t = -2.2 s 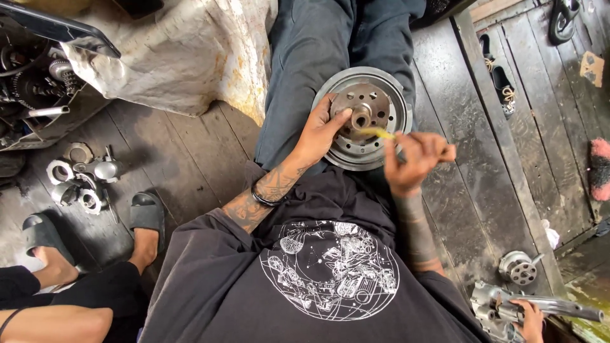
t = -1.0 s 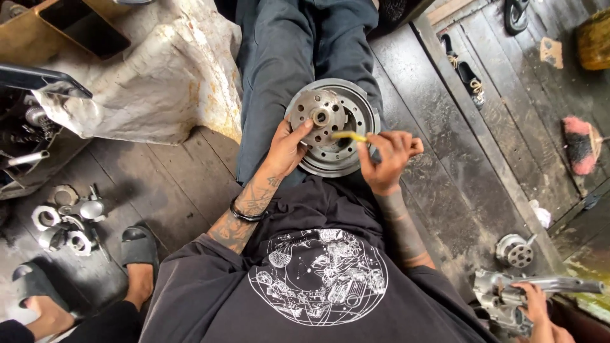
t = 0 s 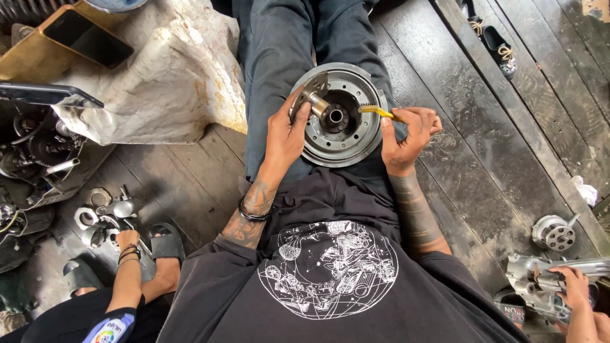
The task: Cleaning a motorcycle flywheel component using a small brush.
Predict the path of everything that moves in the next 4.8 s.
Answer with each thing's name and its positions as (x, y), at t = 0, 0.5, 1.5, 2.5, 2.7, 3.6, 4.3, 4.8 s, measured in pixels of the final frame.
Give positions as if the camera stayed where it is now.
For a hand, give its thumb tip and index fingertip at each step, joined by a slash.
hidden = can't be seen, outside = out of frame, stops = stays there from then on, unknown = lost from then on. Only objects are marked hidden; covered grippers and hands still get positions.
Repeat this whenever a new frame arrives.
perforated metal gear plate with hub: (311, 99) (319, 104) (310, 103) (337, 111) (335, 111) (332, 99) (333, 102) (336, 108)
left hand: (305, 106)/(304, 85) (314, 109)/(316, 88) (298, 104)/(299, 89) (337, 123)/(340, 99) (327, 117)/(333, 102) (318, 112)/(308, 80) (315, 112)/(303, 84) (319, 121)/(311, 93)
right hand: (383, 115)/(392, 112) (384, 114)/(392, 111) (386, 112)/(393, 112) (389, 111)/(396, 110) stops

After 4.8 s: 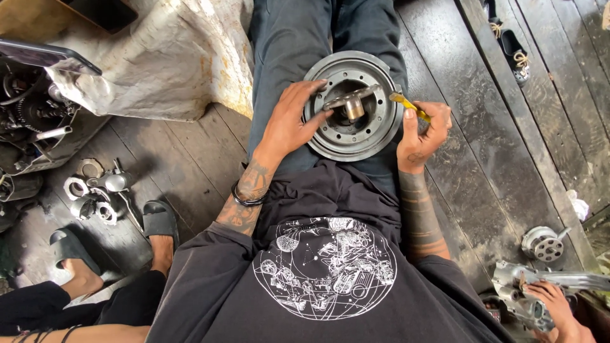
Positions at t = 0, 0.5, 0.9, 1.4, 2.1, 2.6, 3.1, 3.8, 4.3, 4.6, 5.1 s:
yellow-handled small brush: (417, 111) (408, 112) (404, 110) (405, 111) (382, 120) (386, 120) (385, 123) (395, 107) (399, 105) stops
left hand: (331, 111)/(326, 81) (325, 101)/(327, 85) (326, 104)/(327, 85) (325, 101)/(327, 85) (323, 100)/(326, 93) (324, 104)/(325, 96) (323, 101)/(324, 99) (323, 101)/(324, 99) (326, 108)/(327, 97) stops
right hand: (410, 106)/(412, 105) (399, 109)/(406, 108) (396, 106)/(402, 107) (396, 106)/(402, 107) (370, 118)/(372, 114) (387, 120)/(374, 112) (373, 120)/(375, 117) (376, 104)/(392, 97) (389, 107)/(406, 92) (426, 118)/(461, 105) (418, 94)/(408, 96)

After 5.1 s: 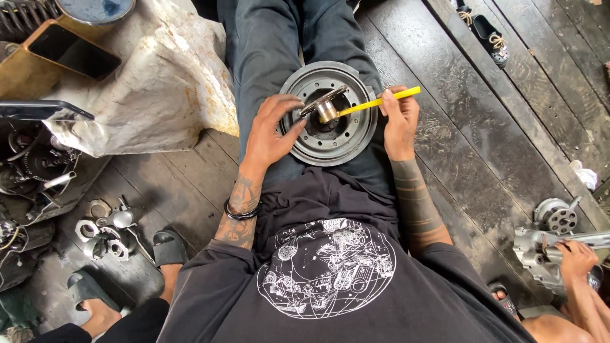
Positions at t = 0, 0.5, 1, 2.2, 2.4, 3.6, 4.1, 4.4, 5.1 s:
yellow-handled small brush: (372, 104) (392, 108) (390, 106) (377, 112) (386, 105) (372, 115) (382, 104) (380, 106) (363, 120)
right hand: (387, 91)/(379, 94) (424, 98)/(416, 103) (417, 98)/(408, 101) (401, 105)/(393, 110) (409, 99)/(401, 104) (394, 103)/(389, 108) (399, 98)/(394, 102) (399, 98)/(392, 104) (384, 106)/(381, 112)

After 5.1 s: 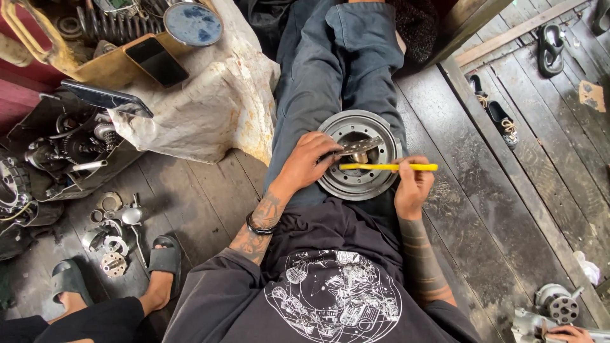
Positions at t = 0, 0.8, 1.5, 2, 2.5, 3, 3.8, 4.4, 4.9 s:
yellow-handled small brush: (389, 167) (407, 161) (404, 158) (398, 162) (407, 163) (417, 159) (413, 157) (403, 161) (398, 161)
right hand: (410, 158)/(406, 164) (424, 157)/(419, 162) (423, 157)/(416, 158) (420, 159)/(414, 160) (429, 159)/(422, 163) (435, 160)/(429, 162) (433, 157)/(425, 159) (425, 157)/(418, 159) (421, 156)/(413, 158)

